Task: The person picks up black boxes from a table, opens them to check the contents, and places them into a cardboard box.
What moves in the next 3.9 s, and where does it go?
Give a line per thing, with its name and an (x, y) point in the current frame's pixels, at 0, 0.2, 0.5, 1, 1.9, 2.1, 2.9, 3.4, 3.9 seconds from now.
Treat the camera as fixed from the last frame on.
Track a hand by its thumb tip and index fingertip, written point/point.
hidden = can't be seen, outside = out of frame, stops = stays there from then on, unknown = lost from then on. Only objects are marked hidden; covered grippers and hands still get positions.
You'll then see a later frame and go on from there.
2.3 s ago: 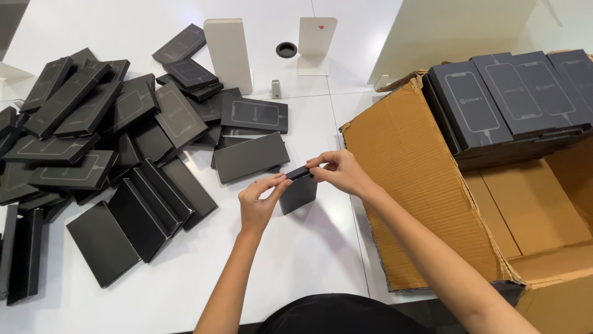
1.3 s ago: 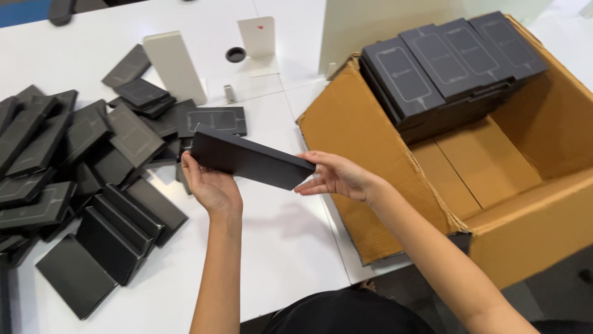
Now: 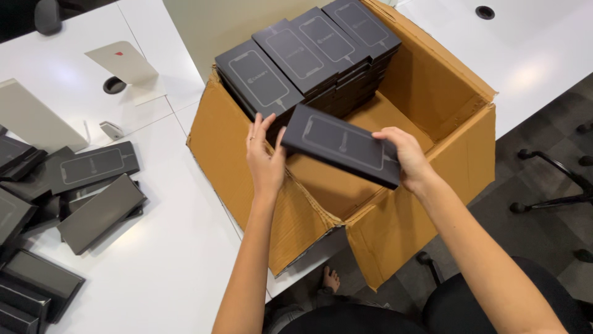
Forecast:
black phone-print box: (343, 146) (352, 140) (349, 143) (313, 176) (307, 181) (305, 183) (306, 172) hidden hidden
left hand: (285, 131)/(272, 116) (298, 148)/(273, 124) (283, 159)/(271, 127) (280, 157)/(263, 124) (283, 157)/(262, 125) (283, 156)/(261, 125) (237, 174)/(219, 162) (54, 292)/(21, 308) (9, 296)/outside
right hand: (380, 134)/(378, 137) (391, 133)/(383, 132) (376, 149)/(371, 137) (337, 174)/(326, 157) (333, 189)/(318, 167) (333, 190)/(318, 168) (300, 146)/(300, 137) (157, 183)/(150, 167) (123, 226)/(108, 192)

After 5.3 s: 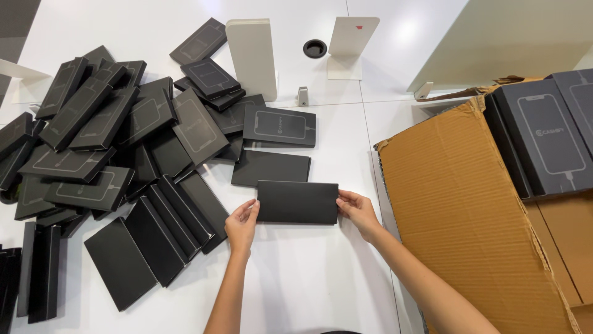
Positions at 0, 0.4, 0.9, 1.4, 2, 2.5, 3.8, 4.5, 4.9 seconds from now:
black phone-print box: (297, 202) (300, 208) (300, 208) (299, 204) (301, 202) (322, 194) (327, 208) (330, 193) (330, 193)
left hand: (257, 204)/(253, 202) (260, 208)/(259, 208) (260, 209)/(260, 208) (259, 209)/(258, 209) (262, 211)/(261, 211) (294, 198)/(282, 184) (310, 206)/(311, 185) (312, 190)/(313, 178) (311, 189)/(312, 177)
right hand: (339, 200)/(337, 192) (342, 204)/(337, 198) (344, 204)/(338, 200) (344, 196)/(339, 189) (337, 194)/(338, 182) (327, 193)/(322, 177) (326, 194)/(325, 196) (331, 188)/(340, 182) (345, 192)/(340, 185)

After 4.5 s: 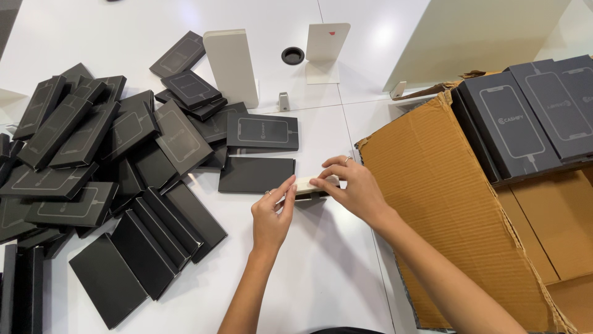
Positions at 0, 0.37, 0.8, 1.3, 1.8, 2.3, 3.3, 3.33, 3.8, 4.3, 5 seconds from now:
left hand: (294, 189)/(295, 177) (293, 188)/(294, 176) (292, 190)/(290, 178) (315, 190)/(307, 194) (311, 195)/(310, 191) (333, 206)/(314, 178) (331, 205)/(297, 202) (330, 205)/(296, 203) (332, 203)/(297, 206) (328, 205)/(288, 196) (312, 208)/(302, 196)
right hand: (312, 185)/(321, 179) (326, 189)/(321, 182) (340, 191)/(321, 179) (341, 183)/(326, 170) (342, 186)/(326, 173) (337, 184)/(325, 167) (318, 181)/(314, 174) (318, 182)/(314, 174) (319, 183)/(318, 172) (306, 186)/(303, 178) (312, 191)/(305, 185)

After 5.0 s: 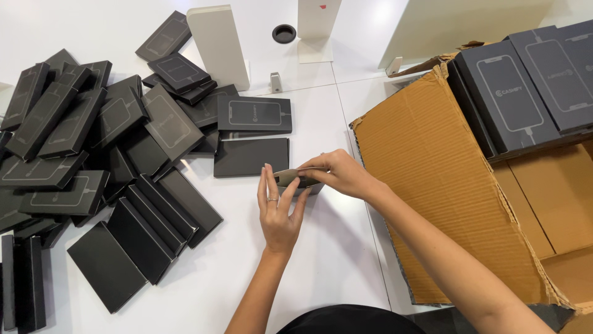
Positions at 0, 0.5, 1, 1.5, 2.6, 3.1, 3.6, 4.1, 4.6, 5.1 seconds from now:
black phone-print box: (298, 181) (299, 180) (298, 178) (302, 186) (300, 189) (297, 191) (298, 193) (296, 197) (301, 208) (396, 173)
left hand: (307, 192)/(296, 179) (306, 187)/(298, 186) (303, 179)/(295, 184) (279, 184)/(284, 178) (278, 178)/(275, 169) (276, 179)/(271, 169) (275, 184)/(270, 175) (276, 191)/(269, 185) (263, 176)/(267, 169) (352, 171)/(328, 150)
right hand: (307, 174)/(299, 169) (303, 176)/(296, 169) (319, 170)/(309, 167) (318, 180)/(310, 170) (309, 177)/(303, 168) (308, 181)/(303, 172) (306, 188)/(305, 177) (308, 195)/(307, 185) (349, 222)/(348, 221) (486, 198)/(476, 165)

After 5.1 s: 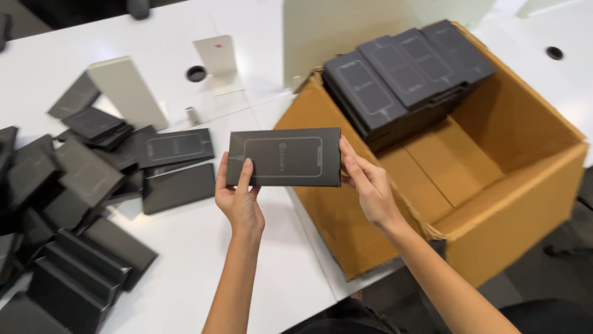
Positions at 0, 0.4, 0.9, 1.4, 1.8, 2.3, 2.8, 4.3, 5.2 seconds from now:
black phone-print box: (284, 158) (418, 129) (425, 162) (380, 191) (380, 191) (383, 185) (381, 186) hidden hidden
left hand: (249, 163)/(231, 152) (375, 159)/(353, 140) (380, 147)/(361, 121) (372, 150)/(360, 122) (374, 149)/(363, 123) (375, 150)/(365, 123) (373, 149)/(364, 124) (234, 212)/(215, 209) (171, 191)/(148, 184)
right hand: (348, 159)/(341, 138) (463, 134)/(478, 101) (443, 136)/(449, 129) (385, 189)/(386, 181) (382, 186)/(380, 161) (414, 228)/(371, 172) (412, 223)/(369, 172) (364, 145)/(361, 117) (215, 194)/(204, 168)

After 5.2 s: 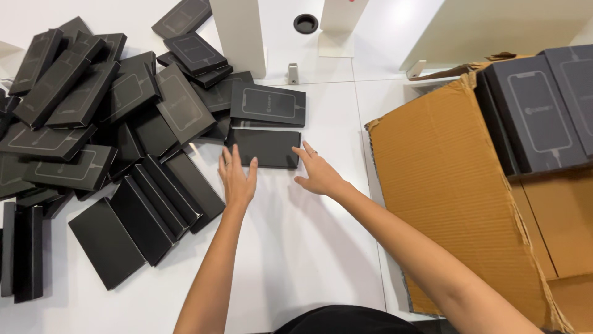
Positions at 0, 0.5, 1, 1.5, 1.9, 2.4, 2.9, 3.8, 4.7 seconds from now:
black phone-print box: (264, 148) (274, 172) (306, 219) (355, 209) (352, 224) (347, 221) (349, 219) (353, 213) (347, 207)
left hand: (255, 161)/(234, 146) (277, 197)/(256, 177) (315, 243)/(287, 224) (333, 228)/(318, 212) (338, 221)/(331, 203) (331, 216)/(326, 208) (331, 205)/(327, 210) (337, 205)/(335, 192) (330, 208)/(327, 187)
right hand: (298, 180)/(295, 148) (311, 204)/(310, 174) (346, 216)/(347, 209) (366, 206)/(366, 195) (357, 226)/(350, 210) (354, 220)/(348, 212) (353, 217)/(353, 218) (356, 203)/(364, 198) (374, 197)/(357, 191)

